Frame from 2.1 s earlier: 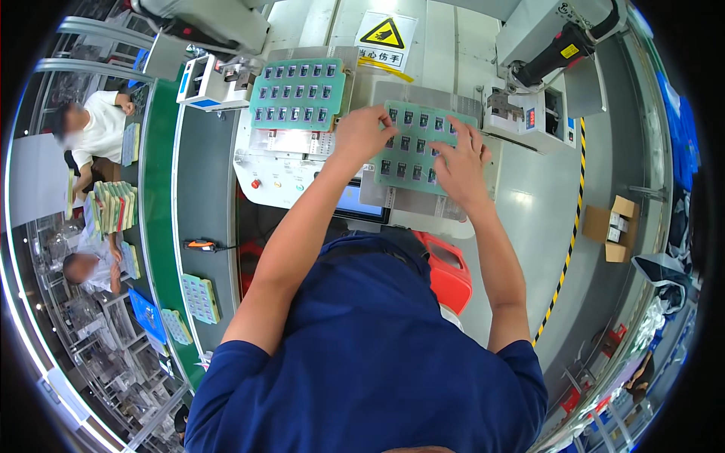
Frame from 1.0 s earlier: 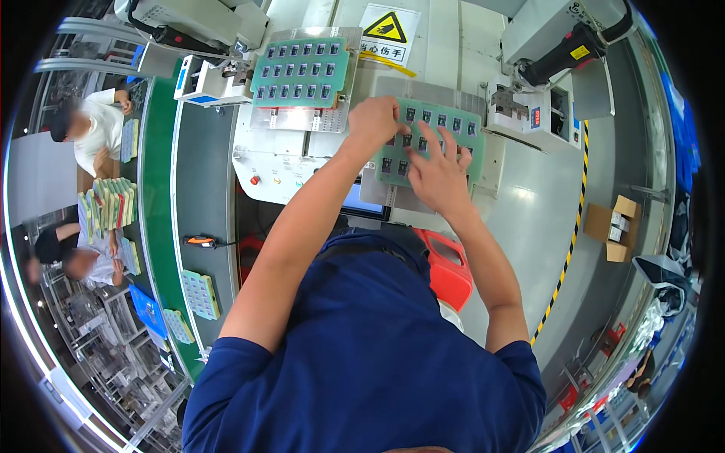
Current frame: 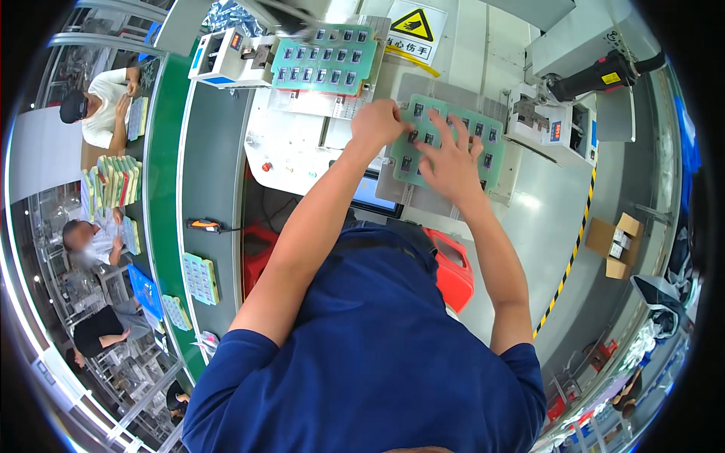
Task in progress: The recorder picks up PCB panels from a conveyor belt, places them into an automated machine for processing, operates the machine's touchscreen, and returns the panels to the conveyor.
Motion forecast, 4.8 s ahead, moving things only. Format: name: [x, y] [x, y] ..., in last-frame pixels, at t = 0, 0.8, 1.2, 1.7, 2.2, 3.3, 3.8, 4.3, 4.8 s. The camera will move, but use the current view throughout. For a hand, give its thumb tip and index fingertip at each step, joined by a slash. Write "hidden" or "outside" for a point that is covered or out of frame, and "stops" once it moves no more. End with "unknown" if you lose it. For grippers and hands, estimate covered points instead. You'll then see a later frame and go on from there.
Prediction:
left hand: [411, 128]/[394, 122] [404, 159]/[388, 149] [408, 160]/[388, 146] [417, 162]/[405, 140] [428, 164]/[422, 141] unknown
right hand: [429, 161]/[422, 147] [424, 186]/[417, 169] [427, 192]/[419, 174] [436, 201]/[428, 182] [451, 196]/[448, 175] [447, 202]/[447, 184] [458, 207]/[459, 190] [463, 206]/[466, 190] [465, 199]/[467, 189]

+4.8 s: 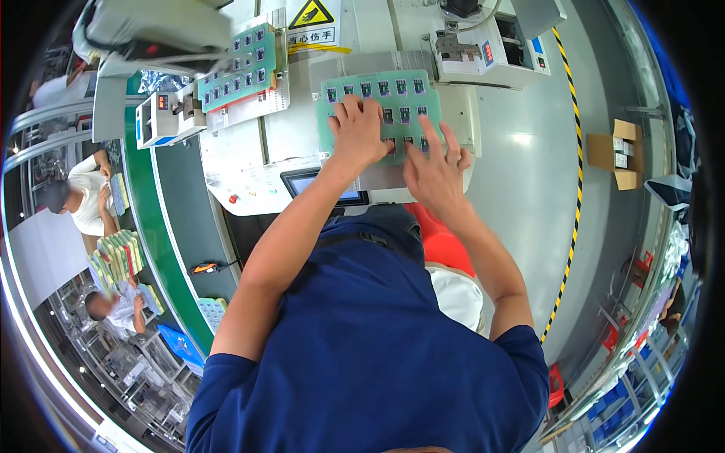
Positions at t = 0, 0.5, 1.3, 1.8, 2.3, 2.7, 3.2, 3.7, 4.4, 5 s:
left hand: [387, 145]/[378, 115] [401, 138]/[387, 113] [415, 135]/[399, 106] [356, 127]/[341, 111] [286, 191]/[283, 191] [292, 207]/[290, 205] [262, 189]/[266, 189] [234, 213]/[233, 208] [228, 213]/[206, 218] [232, 218]/[204, 216]
right hand: [416, 163]/[414, 153] [422, 164]/[421, 152] [436, 164]/[434, 152] [437, 171]/[431, 157] [398, 184]/[400, 188] [409, 175]/[410, 184] [349, 159]/[357, 159] [350, 157]/[360, 149] [416, 194]/[432, 191] [402, 194]/[416, 182]

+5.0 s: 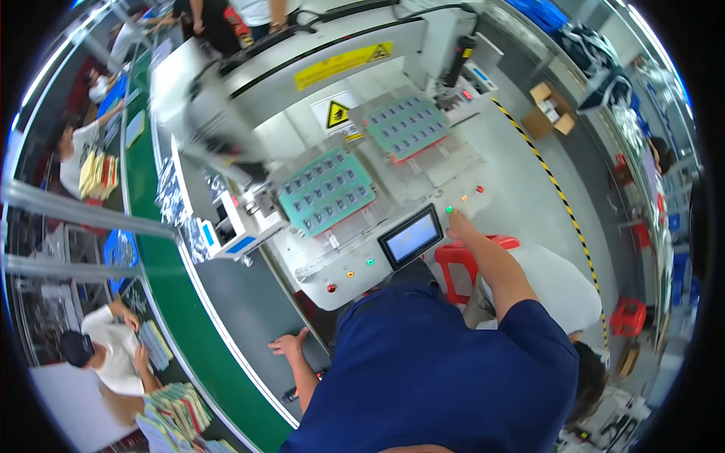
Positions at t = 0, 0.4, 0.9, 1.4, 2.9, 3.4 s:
left hand: [309, 329]/[274, 342] [304, 329]/[270, 344] [312, 328]/[279, 344] [315, 324]/[281, 339] [254, 345]/[235, 339] outside

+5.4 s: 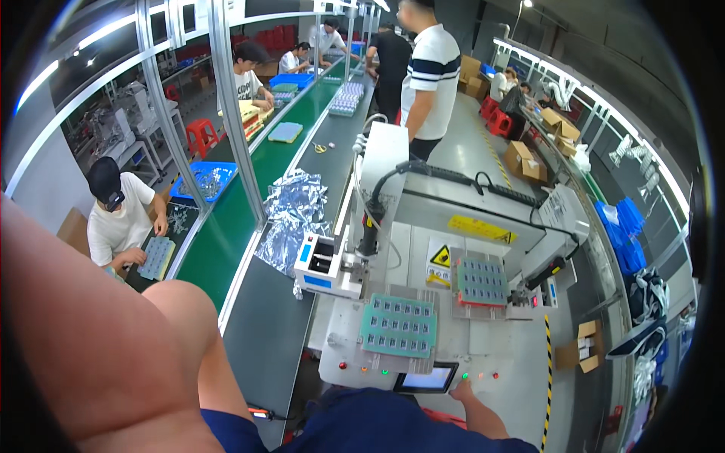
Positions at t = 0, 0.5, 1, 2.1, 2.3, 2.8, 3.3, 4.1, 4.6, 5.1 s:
green PCB panel tray with red base: [399, 325] [399, 325] [399, 325] [398, 326] [402, 324] [381, 343] [277, 359] [176, 334] [181, 339] [167, 356]
right hand: [446, 393]/[458, 387] [449, 393]/[463, 381] [449, 393]/[459, 390] [429, 335]/[427, 336] [429, 333]/[428, 335] [421, 336]/[416, 336] [313, 325]/[311, 327] [321, 373]/[316, 371] [306, 372]/[297, 371] [277, 398]/[267, 401]

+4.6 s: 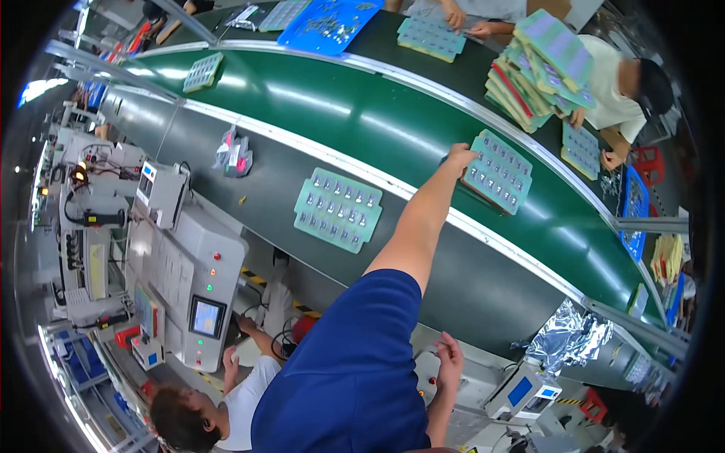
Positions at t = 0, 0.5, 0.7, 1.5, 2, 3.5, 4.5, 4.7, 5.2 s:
green PCB panel tray with red base: [497, 172] [463, 170] stops
green PCB panel tray with yellow base: [338, 210] [338, 210] [338, 210] [347, 233] [340, 236] [444, 419] stops
left hand: [481, 155]/[478, 151] [420, 146]/[421, 137] [306, 158]/[314, 153] [358, 194]/[361, 193] [293, 226]/[293, 224] [469, 394]/[468, 390] [464, 402]/[463, 400] stops
right hand: [440, 346]/[443, 334] [419, 310]/[418, 295] [401, 286]/[401, 268] [337, 276]/[336, 271] [391, 234]/[399, 223] [418, 433]/[419, 430] stops

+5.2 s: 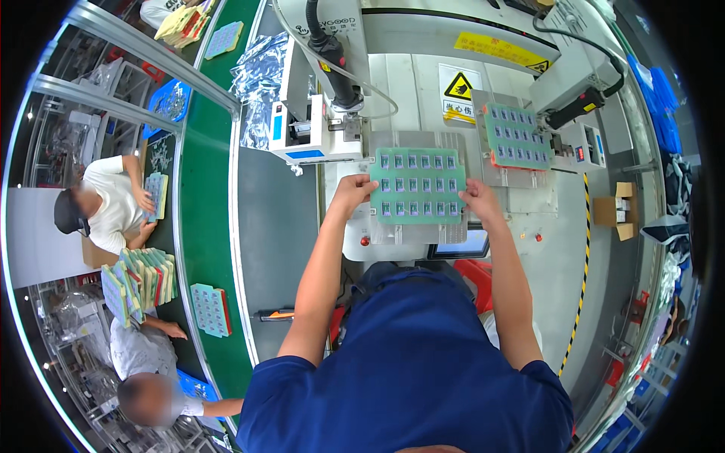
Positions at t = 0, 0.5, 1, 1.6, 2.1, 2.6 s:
left hand: [377, 182]/[378, 179] [371, 162]/[367, 156] [384, 163]/[369, 155] [395, 158]/[380, 148] [406, 160]/[390, 149] [411, 159]/[401, 145]
right hand: [460, 192]/[460, 183] [436, 186]/[431, 169] [408, 179]/[405, 165] [417, 185]/[409, 166] [423, 188]/[417, 169] [429, 187]/[424, 170]

